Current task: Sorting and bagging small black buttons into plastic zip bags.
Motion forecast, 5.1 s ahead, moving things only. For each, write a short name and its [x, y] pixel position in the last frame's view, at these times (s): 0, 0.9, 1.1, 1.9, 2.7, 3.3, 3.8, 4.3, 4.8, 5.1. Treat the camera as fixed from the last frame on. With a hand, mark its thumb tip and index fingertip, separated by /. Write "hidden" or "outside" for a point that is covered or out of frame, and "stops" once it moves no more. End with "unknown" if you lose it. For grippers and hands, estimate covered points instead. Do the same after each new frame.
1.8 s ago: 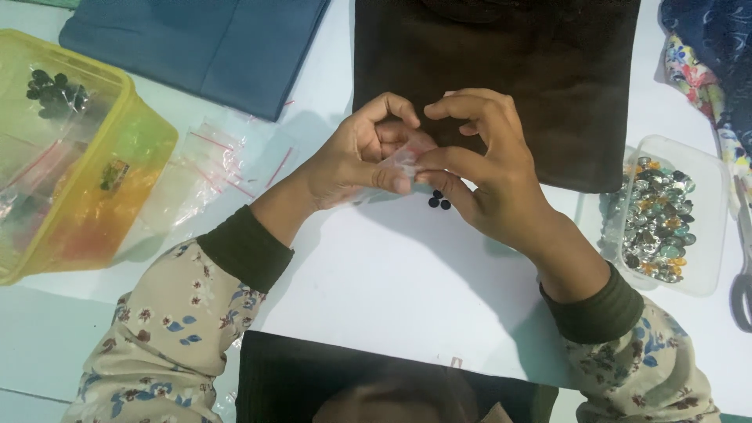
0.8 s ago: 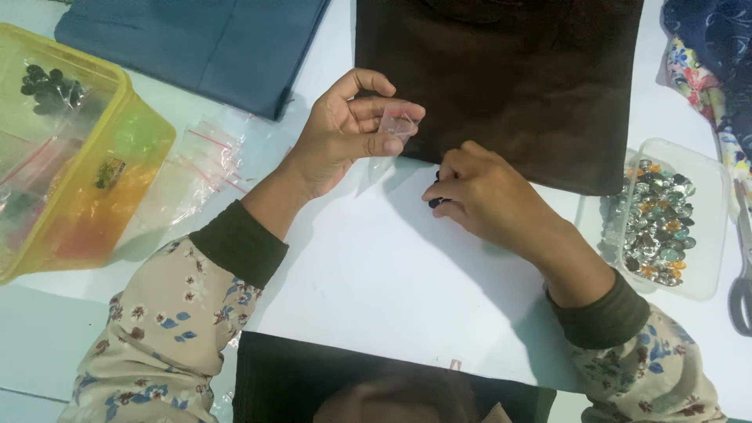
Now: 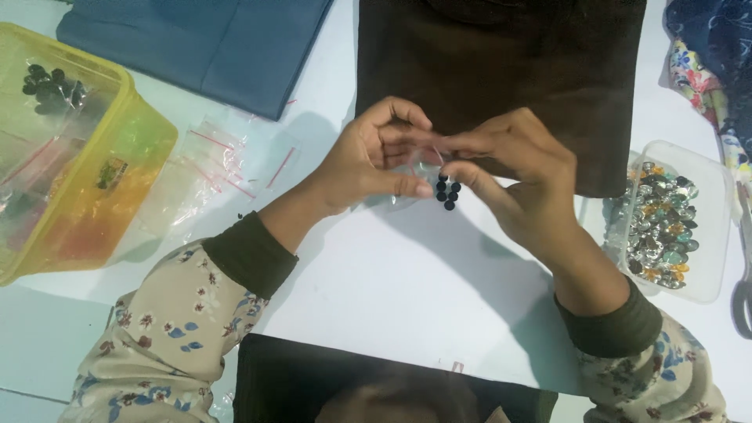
small clear zip bag: [417, 172] [407, 158] [419, 171] [403, 148] [400, 147] [402, 148] [421, 175] [402, 146] [404, 148] [425, 177]
small black button: [442, 196] [450, 170] [451, 156] hidden hidden hidden hidden hidden hidden hidden
small black button: [441, 186] [441, 186] [441, 186] [441, 186] [441, 186] [436, 186] [447, 156] hidden hidden hidden
small black button: [443, 177] [443, 177] [443, 177] [443, 177] [443, 177] hidden hidden [443, 171] [448, 159] [452, 149]
left hand: [428, 194]/[425, 130] [421, 179]/[411, 112] [430, 194]/[424, 127] [416, 163]/[404, 102] [415, 158]/[402, 97] [415, 162]/[403, 98] [439, 198]/[434, 129] [415, 158]/[403, 96] [418, 162]/[406, 100] [440, 199]/[436, 130]
right hand: [443, 172]/[445, 144] [447, 173]/[448, 168] [447, 165]/[455, 149] [456, 210]/[451, 205] [454, 159]/[459, 151] [433, 193]/[434, 185] [440, 168]/[446, 142] [442, 175]/[439, 164] [453, 154]/[448, 144] [444, 155]/[456, 139]

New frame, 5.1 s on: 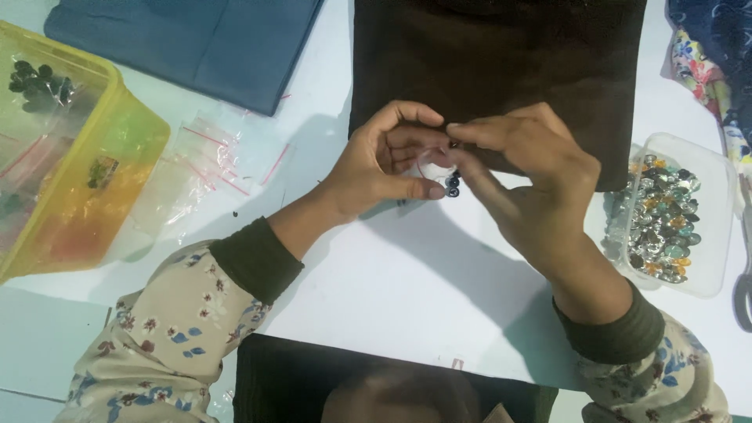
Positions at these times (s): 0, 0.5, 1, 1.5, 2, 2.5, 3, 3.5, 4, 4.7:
small clear zip bag: [424, 174] [397, 136] [401, 143] [419, 167] [395, 129] [400, 138] [419, 166] [403, 138] [421, 175] [417, 177]
small black button: [456, 174] [458, 174] [466, 164] [455, 150] hidden hidden hidden hidden hidden hidden
small black button: [452, 182] [452, 182] [452, 182] [452, 182] [452, 182] [469, 167] [462, 144] hidden hidden hidden
small black button: [452, 192] [452, 192] [452, 192] [452, 192] [452, 192] [452, 192] [452, 192] [456, 195] [452, 155] hidden
left hand: [440, 196]/[436, 125] [412, 146]/[397, 83] [415, 157]/[400, 90] [436, 183]/[429, 112] [406, 141]/[390, 74] [415, 151]/[401, 84] [432, 186]/[428, 109] [414, 149]/[401, 84] [438, 191]/[435, 118] [431, 157]/[450, 128]
right hand: [444, 150]/[457, 135] [468, 173]/[450, 172] [465, 167]/[448, 161] [460, 155]/[463, 145] [464, 191]/[443, 181] [464, 173]/[452, 162] [460, 154]/[466, 136] [456, 203]/[447, 200] [455, 165]/[458, 148] [448, 174]/[451, 160]

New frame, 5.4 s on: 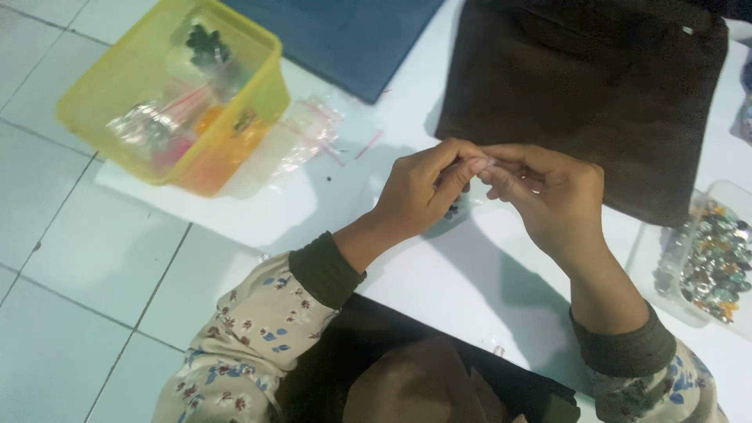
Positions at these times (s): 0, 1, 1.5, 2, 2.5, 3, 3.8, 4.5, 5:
small clear zip bag: [465, 190] [138, 44] [173, 54] [198, 64] [210, 56] [210, 56] hidden hidden hidden
left hand: [479, 163]/[484, 164] [77, 54]/[77, 68] [148, 77]/[140, 97] [190, 98]/[185, 101] [179, 90]/[160, 59] [468, 183]/[474, 154] [691, 237]/[702, 252] [677, 234]/[695, 248] [718, 236]/[723, 247]
right hand: [488, 170]/[488, 152] [163, 35]/[168, 15] [180, 42]/[146, 2] [214, 40]/[217, 42] [225, 25]/[204, 23] [498, 169]/[494, 154] outside outside/[725, 252] outside

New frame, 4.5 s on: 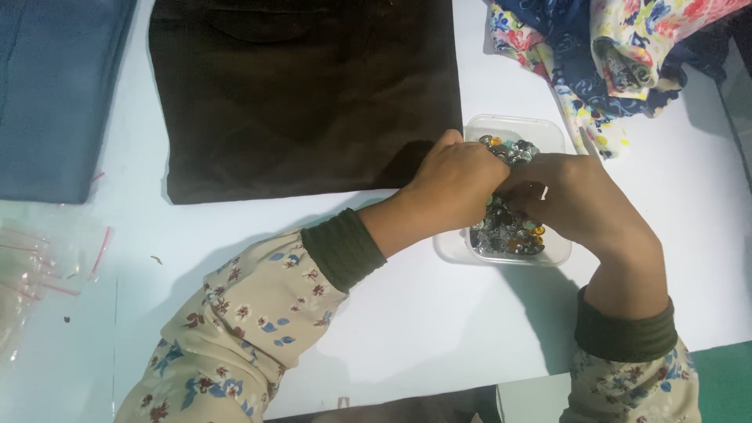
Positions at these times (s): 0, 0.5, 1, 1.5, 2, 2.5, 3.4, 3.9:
dark oval button: hidden hidden hidden hidden hidden hidden [309, 228] [286, 221]
dark oval button: hidden hidden hidden hidden hidden hidden [335, 218] [299, 218]
left hand: [461, 190]/[479, 198] [486, 182]/[494, 191] [471, 164]/[479, 174] [463, 171]/[476, 183] [480, 177]/[486, 185] [484, 171]/[482, 171] [304, 239]/[297, 225] [284, 235]/[273, 218]
right hand: [535, 207]/[500, 194] [545, 165]/[520, 158] [513, 171]/[497, 169] [508, 182]/[499, 178] [522, 153]/[515, 155] [511, 161]/[504, 154] [336, 221]/[334, 217] [296, 218]/[298, 215]

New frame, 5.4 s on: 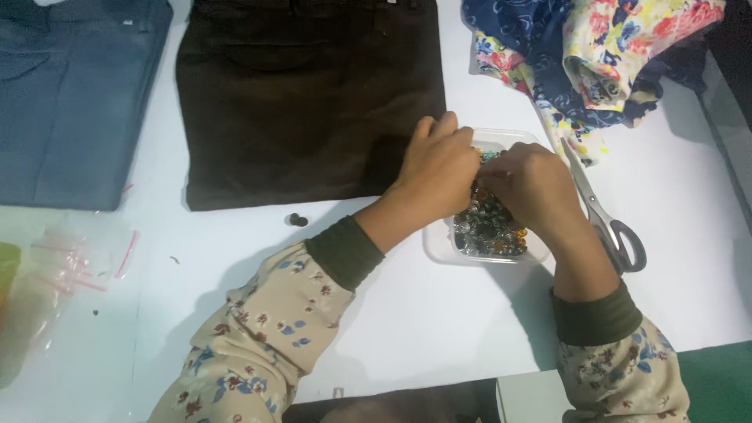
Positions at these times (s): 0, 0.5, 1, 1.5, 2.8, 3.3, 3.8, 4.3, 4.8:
dark oval button: hidden hidden hidden hidden hidden [364, 193] [287, 223] [297, 230] [296, 228]
dark oval button: hidden hidden hidden hidden hidden [488, 145] [311, 225] stops
left hand: [458, 181]/[462, 176] [461, 179]/[463, 176] [465, 176]/[465, 177] [466, 174]/[466, 174] [468, 167]/[473, 163] [354, 194]/[355, 195] [266, 234]/[266, 226] [275, 238]/[277, 226] [273, 231]/[269, 219]
right hand: [486, 180]/[483, 171] [483, 181]/[481, 172] [471, 191]/[486, 189] [474, 188]/[484, 182] [469, 212]/[473, 205] [494, 148]/[494, 150] [307, 231]/[309, 224] stops

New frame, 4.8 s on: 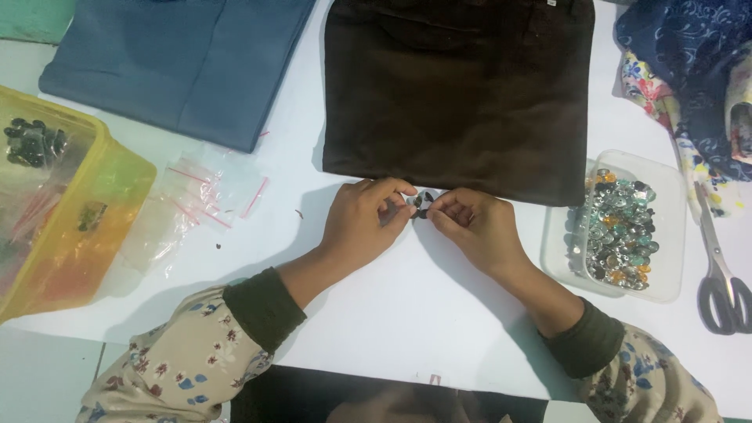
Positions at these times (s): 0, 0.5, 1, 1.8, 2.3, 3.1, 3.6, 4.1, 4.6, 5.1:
dark oval button: hidden hidden hidden hidden hidden [466, 218] [416, 218] [415, 223] [413, 224] hidden
dark oval button: hidden hidden hidden hidden hidden [471, 227] [430, 223] [426, 224] stops
left hand: [409, 209]/[413, 196] [500, 247]/[513, 241] [586, 234]/[596, 249] [599, 236]/[603, 247] [629, 224]/[637, 224] [454, 218]/[464, 215] [406, 229]/[417, 216] [404, 227]/[413, 208] [406, 223]/[410, 202] [421, 208]/[426, 191]
right hand: [434, 217]/[435, 213] [487, 202]/[491, 195] [642, 258]/[635, 251] [629, 259]/[641, 258] [645, 246]/[640, 241] [477, 235]/[481, 234] [438, 230]/[439, 227] [436, 229]/[438, 228] [437, 228]/[438, 225] [448, 229]/[449, 227]

